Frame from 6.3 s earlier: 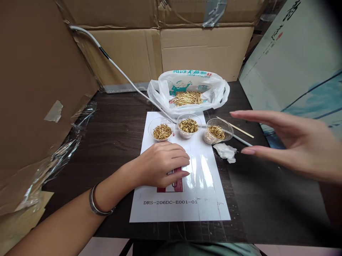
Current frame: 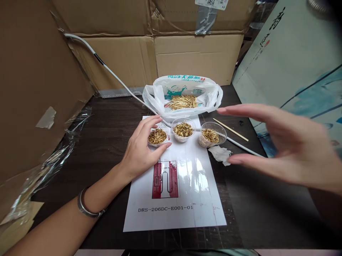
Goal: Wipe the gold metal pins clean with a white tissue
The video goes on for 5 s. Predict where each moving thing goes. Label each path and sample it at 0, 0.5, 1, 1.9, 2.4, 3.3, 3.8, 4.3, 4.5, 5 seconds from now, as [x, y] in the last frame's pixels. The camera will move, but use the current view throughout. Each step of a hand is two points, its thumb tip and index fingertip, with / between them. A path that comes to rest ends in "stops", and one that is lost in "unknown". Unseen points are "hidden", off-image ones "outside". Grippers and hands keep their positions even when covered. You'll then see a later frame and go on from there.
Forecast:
gold metal pin: hidden hidden hidden hidden hidden [160, 130] [182, 157] [182, 158] [183, 160] [181, 155]
gold metal pin: hidden hidden hidden hidden hidden hidden hidden [185, 147] [187, 159] [183, 155]
left hand: [168, 143]/[164, 119] [168, 143]/[165, 120] [169, 141]/[159, 119] [168, 142]/[158, 114] [165, 141]/[158, 116] [156, 137]/[159, 133] [175, 161]/[184, 163] [180, 160]/[182, 159] [182, 161]/[183, 158] [182, 159]/[182, 155]
right hand: [225, 159]/[224, 114] [214, 151]/[211, 119] [221, 124]/[219, 107] [196, 105]/[191, 107] [166, 133]/[161, 133] [171, 131]/[166, 132] [188, 128]/[184, 132] [191, 143]/[186, 146] [193, 162]/[190, 162] [185, 161]/[185, 157]

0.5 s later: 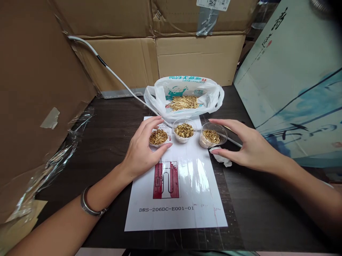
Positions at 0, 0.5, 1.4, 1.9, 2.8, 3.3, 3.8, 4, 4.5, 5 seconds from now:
gold metal pin: hidden hidden hidden hidden [161, 131] [183, 158] [183, 159] [183, 160] [182, 156] [183, 156]
gold metal pin: hidden hidden hidden hidden hidden hidden [186, 148] [188, 160] [184, 156] [185, 155]
left hand: [169, 143]/[166, 121] [170, 142]/[160, 119] [169, 143]/[160, 115] [166, 142]/[160, 116] [157, 138]/[160, 134] [176, 162]/[185, 163] [181, 161]/[183, 160] [183, 162]/[183, 159] stops
right hand: [214, 152]/[212, 120] [222, 125]/[221, 108] [197, 106]/[192, 108] [167, 134]/[163, 133] [172, 131]/[167, 133] [189, 129]/[185, 133] [192, 144]/[187, 147] [193, 163]/[191, 163] [186, 161]/[186, 158] [188, 157]/[186, 158]

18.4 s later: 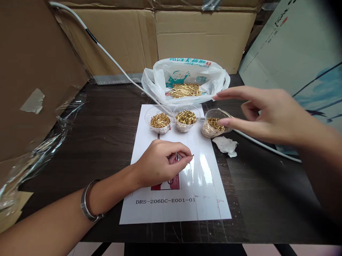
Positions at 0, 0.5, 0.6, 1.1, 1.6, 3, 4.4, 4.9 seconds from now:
gold metal pin: [192, 156] [193, 155] [192, 155] [193, 155] [192, 154] [190, 148] [189, 146] [191, 148]
left hand: [189, 159]/[190, 159] [190, 159]/[190, 160] [189, 159]/[190, 159] [190, 159]/[190, 159] [190, 158]/[191, 158] [190, 152]/[191, 146] [186, 152]/[189, 140] [190, 151]/[189, 148]
right hand: [222, 124]/[220, 101] [225, 149]/[238, 155] [236, 144]/[251, 153] [236, 120]/[234, 117] [219, 159]/[214, 153] [195, 148]/[195, 149] [193, 149]/[192, 149] [193, 148]/[192, 148]

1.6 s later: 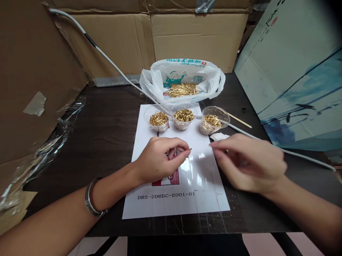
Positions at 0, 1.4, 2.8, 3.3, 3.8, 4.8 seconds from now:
gold metal pin: [190, 149] [188, 143] [187, 141] [189, 144] [188, 141] [188, 141]
left hand: [188, 153]/[189, 153] [188, 147]/[189, 142] [184, 148]/[187, 136] [188, 146]/[187, 144] [189, 145]/[188, 145] [184, 144]/[188, 146]
right hand: [215, 153]/[210, 146] [192, 143]/[192, 144] [190, 144]/[190, 145] [191, 143]/[189, 144] [191, 141]/[192, 142] [192, 140]/[192, 142]

